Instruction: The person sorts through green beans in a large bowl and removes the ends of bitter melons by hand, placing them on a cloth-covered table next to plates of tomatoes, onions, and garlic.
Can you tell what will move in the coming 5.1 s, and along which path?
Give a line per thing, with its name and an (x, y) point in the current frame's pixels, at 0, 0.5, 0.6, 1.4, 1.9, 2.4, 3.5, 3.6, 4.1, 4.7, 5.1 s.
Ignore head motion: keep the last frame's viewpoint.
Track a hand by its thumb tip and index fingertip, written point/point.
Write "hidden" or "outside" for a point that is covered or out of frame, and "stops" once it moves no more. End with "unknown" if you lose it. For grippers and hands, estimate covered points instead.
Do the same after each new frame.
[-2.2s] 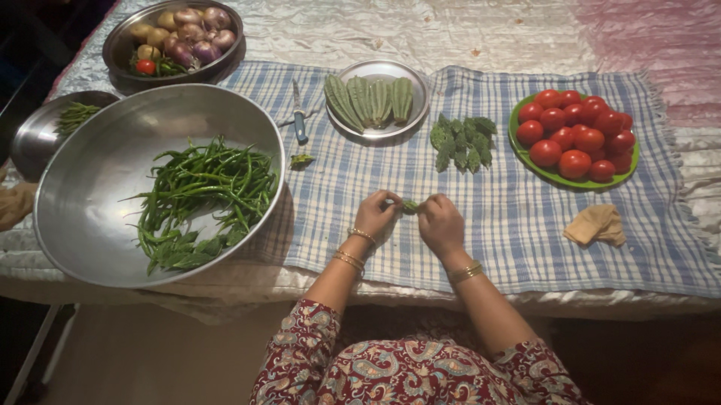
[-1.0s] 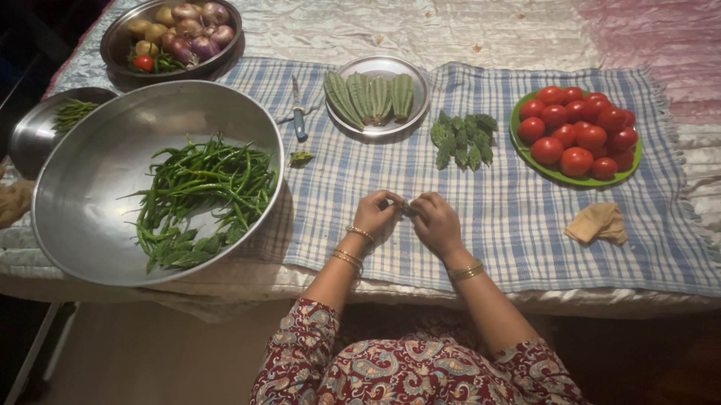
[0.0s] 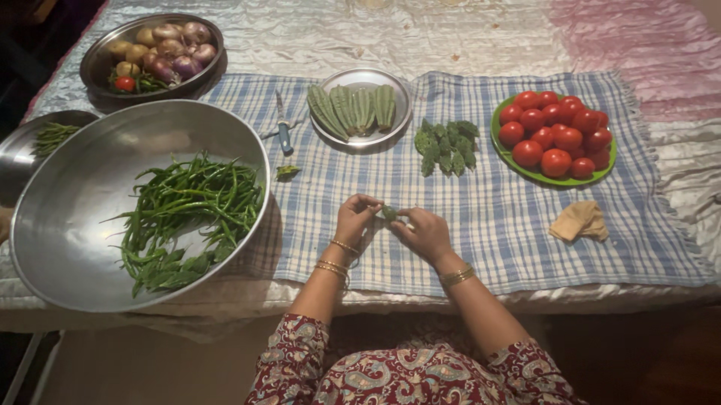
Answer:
small green bitter melon: (389, 214) (396, 210) (397, 209) (439, 200) (479, 167) (466, 166) stops
small white wiping cloth: (408, 224) (414, 220) (415, 219) (442, 213) (472, 183) (468, 180) (445, 206) (442, 211) (442, 208) (444, 210) (454, 211)
left hand: (379, 206)/(377, 203) (380, 207)/(379, 206) (382, 208)/(381, 206) (379, 205)/(376, 202) (376, 201)/(374, 198) (375, 200)/(373, 198) (359, 229)/(357, 219) (326, 232)/(324, 220) (158, 242)/(151, 235) (160, 248)/(148, 242) (282, 204)/(287, 196)
right hand: (392, 226)/(400, 216) (403, 218)/(407, 212) (404, 216)/(409, 211) (427, 208)/(437, 199) (468, 167)/(479, 170) (462, 170)/(472, 169) (452, 195)/(450, 198) (450, 195)/(449, 199) (451, 200)/(451, 200) (452, 198)/(453, 200) (457, 194)/(456, 198)

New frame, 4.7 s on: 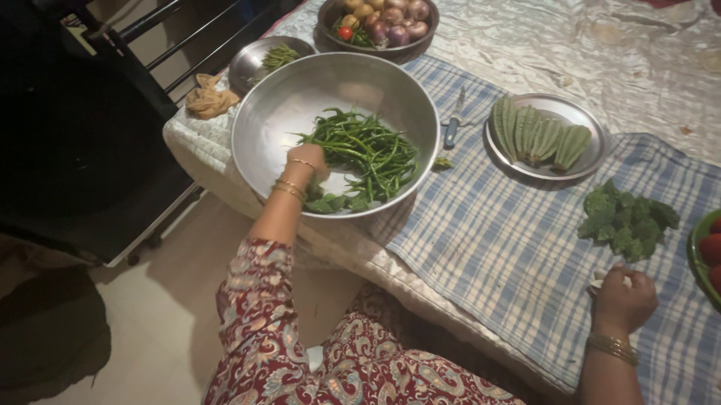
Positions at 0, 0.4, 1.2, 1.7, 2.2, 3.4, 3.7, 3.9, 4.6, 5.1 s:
small green bitter melon: hidden (459, 191) (530, 237) (542, 249) (540, 254) (540, 258) (537, 255) stops
small white wiping cloth: (598, 280) (616, 289) (590, 279) (568, 259) (557, 262) (557, 264) (551, 268) (550, 270) (553, 268) (558, 268)
left hand: (322, 172)/(315, 162) (449, 188)/(457, 183) (530, 237)/(540, 231) (538, 247)/(552, 237) (538, 250)/(554, 242) (542, 254)/(557, 248) (543, 257)/(552, 249) (545, 253)/(557, 248) (540, 251)/(549, 245) (543, 250)/(551, 244)
right hand: (618, 274)/(617, 276) (633, 274)/(628, 276) (581, 274)/(590, 271) (564, 253)/(570, 250) (552, 255)/(557, 256) (553, 265)/(558, 258) (544, 266)/(547, 261) (543, 269)/(544, 263) (548, 265)/(552, 261) (552, 266)/(558, 264)

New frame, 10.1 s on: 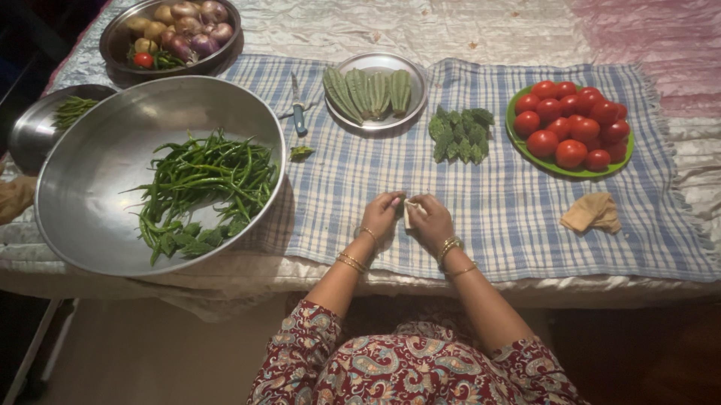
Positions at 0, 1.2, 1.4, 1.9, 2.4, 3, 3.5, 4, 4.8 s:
small white wiping cloth: (410, 210) (414, 209) (407, 217) (408, 217) (410, 216) (410, 217) (413, 209) (403, 225) (409, 227)
left hand: (399, 200)/(406, 195) (400, 200)/(408, 195) (398, 200)/(406, 195) (398, 199)/(405, 193) (402, 201)/(407, 195) (400, 201)/(406, 196) (393, 198)/(403, 190) (380, 192)/(390, 182) (397, 203)/(402, 194)
right hand: (410, 206)/(411, 203) (410, 205)/(410, 203) (404, 213)/(407, 210) (405, 212)/(406, 200) (405, 212)/(408, 201) (406, 213)/(409, 205) (410, 203)/(410, 195) (400, 216)/(405, 217) (402, 215)/(404, 211)

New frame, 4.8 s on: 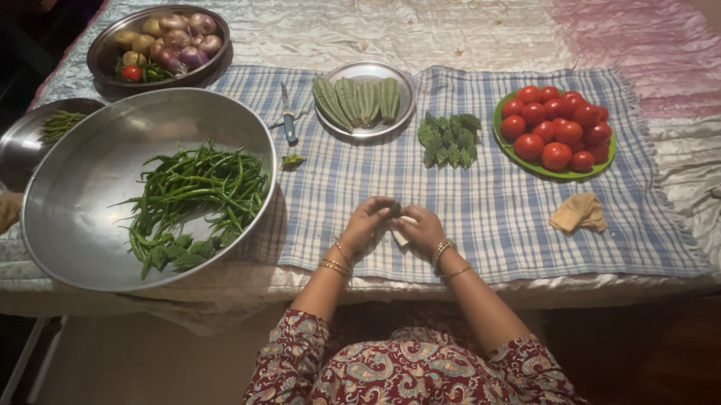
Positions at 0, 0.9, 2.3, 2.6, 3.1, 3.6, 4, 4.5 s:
small green bitter melon: (393, 210) (393, 205) (465, 162) stops
small white wiping cloth: (401, 233) (405, 229) (460, 185) (456, 185) (462, 201) (460, 200) (441, 194) (444, 196)
left hand: (389, 210)/(393, 201) (393, 210)/(394, 204) (393, 207)/(394, 194) (393, 207)/(395, 196) (402, 206)/(404, 196) (272, 212)/(269, 202) (144, 239)/(131, 237) (152, 241)/(135, 242)
right hand: (393, 222)/(395, 218) (401, 218)/(403, 219) (469, 172)/(466, 177) (467, 169)/(466, 177) (469, 179)/(471, 178) (466, 185)/(465, 190) (447, 181)/(445, 188) (451, 185)/(451, 186)

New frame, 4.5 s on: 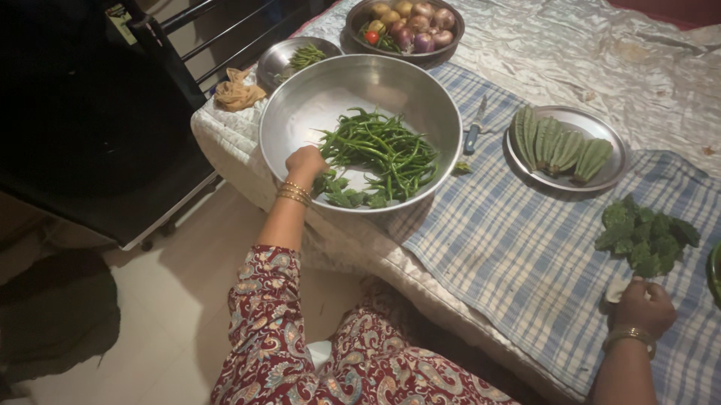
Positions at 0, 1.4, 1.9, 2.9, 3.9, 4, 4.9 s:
small white wiping cloth: (616, 290) (614, 293) (541, 260) (535, 278) (537, 275) (545, 275) (542, 273)
left hand: (327, 169)/(316, 163) (519, 222)/(522, 222) (532, 243)/(534, 234) (526, 257)/(534, 237) (525, 258)/(531, 227) (529, 262)/(530, 226) (525, 268)/(540, 249)
right hand: (636, 284)/(633, 285) (614, 292)/(631, 289) (549, 259)/(554, 252) (533, 275)/(532, 272) (531, 273)/(535, 269) (537, 271)/(542, 267) (538, 268)/(541, 263)

